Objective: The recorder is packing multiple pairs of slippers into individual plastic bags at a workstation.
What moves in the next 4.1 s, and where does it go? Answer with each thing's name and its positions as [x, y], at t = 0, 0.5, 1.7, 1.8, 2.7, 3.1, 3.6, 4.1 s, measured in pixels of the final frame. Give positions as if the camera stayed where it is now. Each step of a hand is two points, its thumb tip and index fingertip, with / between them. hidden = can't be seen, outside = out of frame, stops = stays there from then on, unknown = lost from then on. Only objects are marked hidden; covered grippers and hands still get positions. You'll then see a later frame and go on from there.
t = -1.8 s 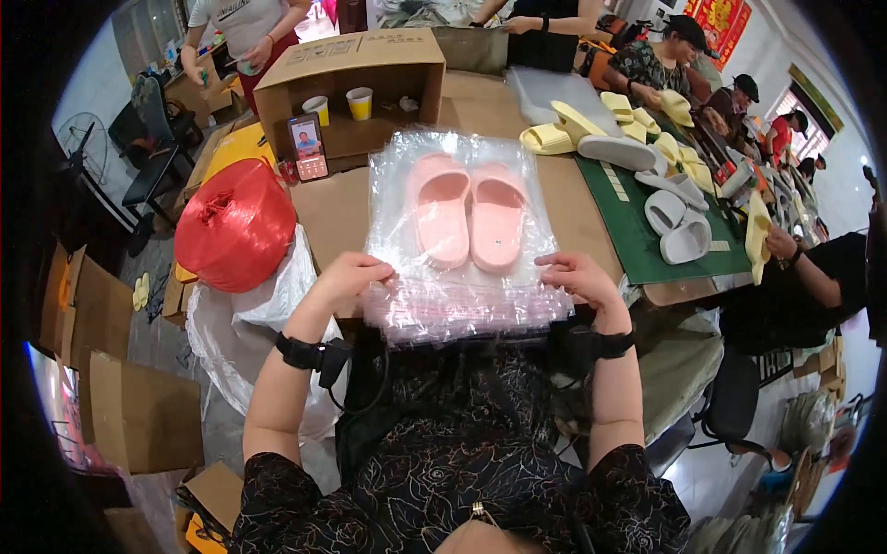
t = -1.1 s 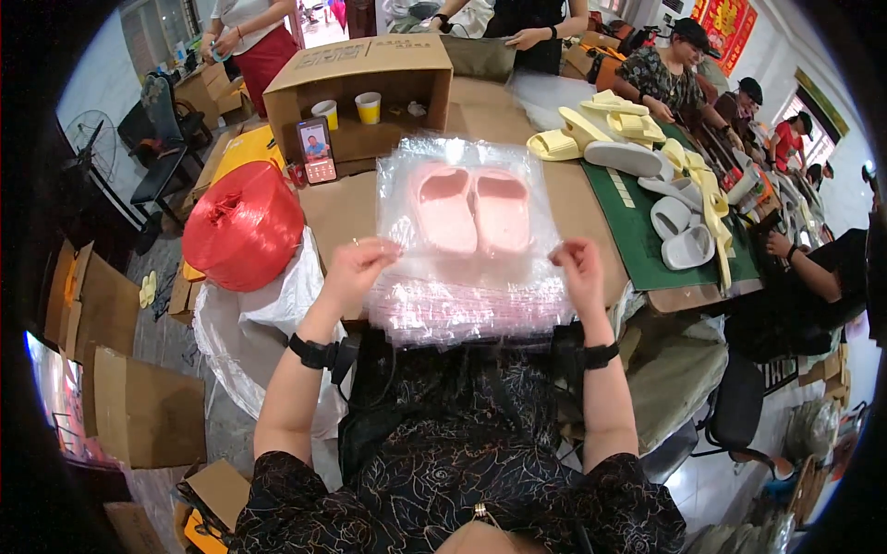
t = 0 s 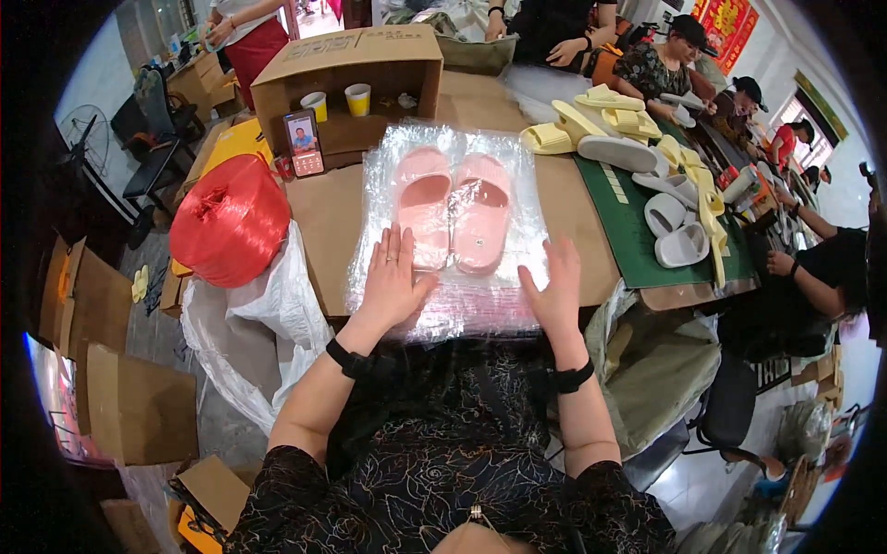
pink slippers in clear plastic bag: [452, 212] [450, 212] [467, 188] [465, 189] [227, 391] [268, 355] hidden hidden
left hand: [431, 275]/[405, 229] [423, 232]/[383, 211] [438, 257]/[448, 237] [439, 259]/[447, 237] [210, 422]/[210, 400] [230, 356]/[237, 358] [298, 337]/[296, 331] [300, 401]/[286, 393]
right hand: [523, 269]/[550, 243] [487, 238]/[498, 238] [483, 245]/[504, 223] [479, 248]/[501, 226] [470, 262]/[485, 239] [469, 265]/[483, 243] [475, 266]/[487, 244] [464, 268]/[476, 244]

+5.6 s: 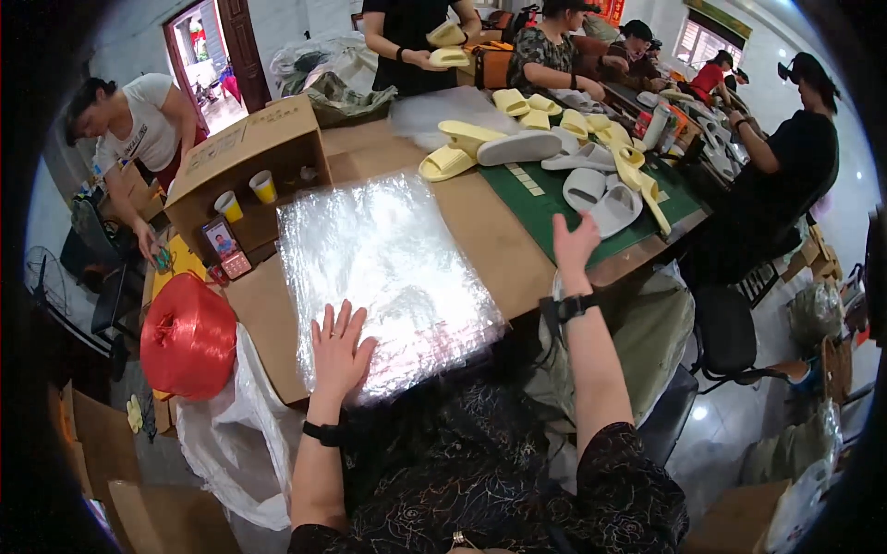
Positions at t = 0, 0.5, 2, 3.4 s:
pair of grey slippers: [603, 201] [598, 201] [381, 275] [426, 281]
right hand: [554, 218]/[579, 213] [584, 222]/[617, 226] [428, 303]/[432, 275] [424, 271]/[443, 272]

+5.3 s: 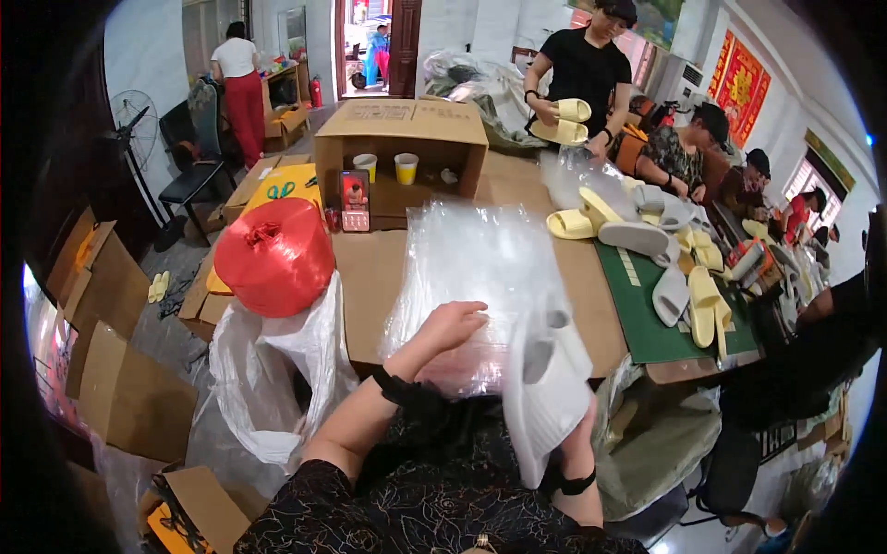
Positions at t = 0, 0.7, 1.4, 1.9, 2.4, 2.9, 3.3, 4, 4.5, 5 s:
pair of grey slippers: [546, 388] [522, 375] [488, 275] [486, 289] [486, 289] [485, 284] [489, 280] [485, 294] [488, 297] [505, 270]
clear plastic bag: [474, 288] [484, 289] [489, 285] [488, 298] [486, 301] [488, 293] [491, 282] [485, 296] [485, 297] [503, 283]
left hand: [483, 318]/[484, 310] [502, 338]/[515, 317] [487, 366]/[506, 335] [424, 319]/[403, 330] [421, 342]/[417, 346] [407, 323]/[415, 328] [408, 310]/[419, 306] [441, 311]/[415, 292] [460, 316]/[457, 317] [477, 328]/[477, 306]
right hand: [572, 380]/[558, 366] [521, 372]/[531, 371] [485, 261]/[495, 265] [497, 405]/[496, 380] [572, 341]/[565, 345] [570, 339]/[566, 337] [588, 325]/[589, 323] [535, 326]/[566, 317] [520, 326]/[537, 318] [502, 329]/[516, 311]

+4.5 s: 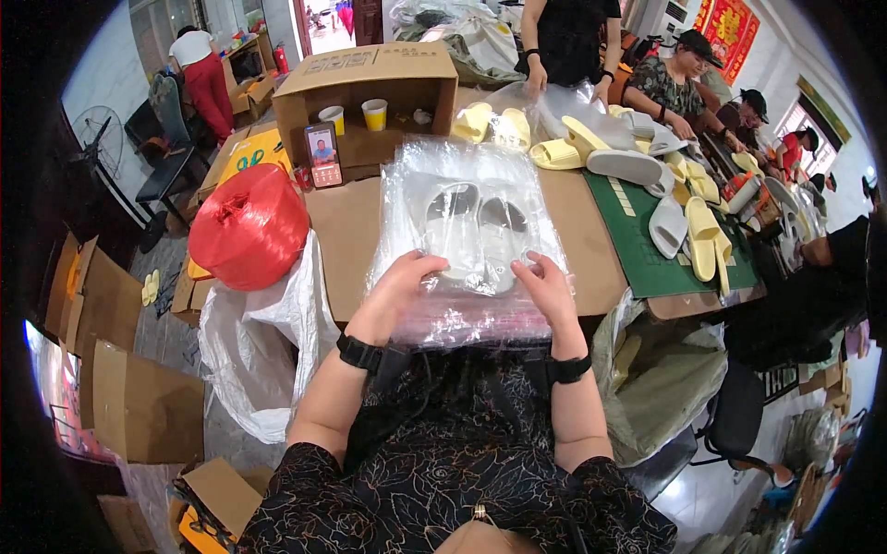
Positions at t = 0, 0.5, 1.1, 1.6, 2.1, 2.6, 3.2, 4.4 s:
pair of grey slippers: [474, 238] [488, 208] [220, 289] [262, 377] [289, 336] hidden hidden hidden
clear plastic bag: [471, 238] [488, 222] [228, 309] [260, 394] [291, 343] hidden hidden hidden
left hand: [445, 261]/[443, 263] [464, 273]/[462, 249] [200, 368]/[190, 328] [236, 385]/[238, 385] [267, 317]/[273, 320] [339, 383]/[341, 388] [289, 393]/[272, 403] [449, 295]/[451, 266]
right hand: [511, 267]/[529, 257] [491, 272]/[505, 251] [502, 267]/[513, 249] [495, 278]/[504, 261] [508, 285]/[518, 269] [504, 283]/[511, 269] [498, 282]/[505, 268] [649, 231]/[655, 238]

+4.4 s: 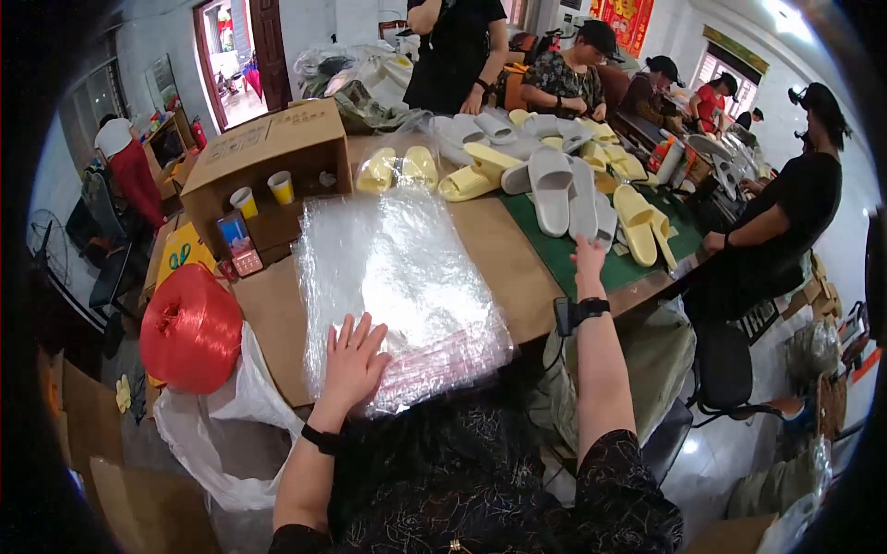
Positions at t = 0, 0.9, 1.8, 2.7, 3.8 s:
pair of grey slippers: [571, 197] [579, 172] [412, 198] [426, 268] [426, 265]
right hand: [581, 233]/[589, 238] [601, 198]/[595, 201] [490, 257]/[491, 237] [472, 298]/[468, 301] [417, 253]/[434, 251]

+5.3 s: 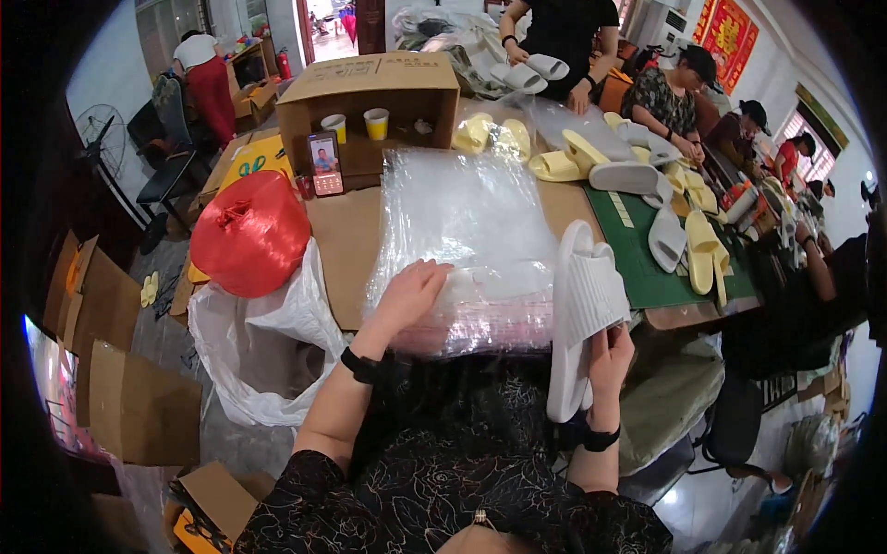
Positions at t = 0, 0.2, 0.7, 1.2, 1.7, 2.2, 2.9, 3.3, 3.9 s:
pair of grey slippers: [585, 312] [587, 312] [585, 311] [582, 310] [579, 311] [549, 318] [512, 323] [480, 236] [469, 247]
left hand: [442, 276]/[449, 271] [448, 288]/[454, 280] [454, 302]/[452, 281] [458, 315]/[451, 282] [440, 288]/[449, 280] [441, 278]/[445, 277] [475, 304]/[495, 279] [471, 321]/[501, 305] [388, 285]/[393, 293]
right hand: [598, 319]/[598, 313] [602, 321]/[602, 311] [598, 321]/[597, 312] [595, 321]/[594, 312] [593, 320]/[592, 311] [565, 333]/[571, 324] [515, 325]/[530, 325] [482, 244]/[495, 249] [477, 363]/[474, 328]

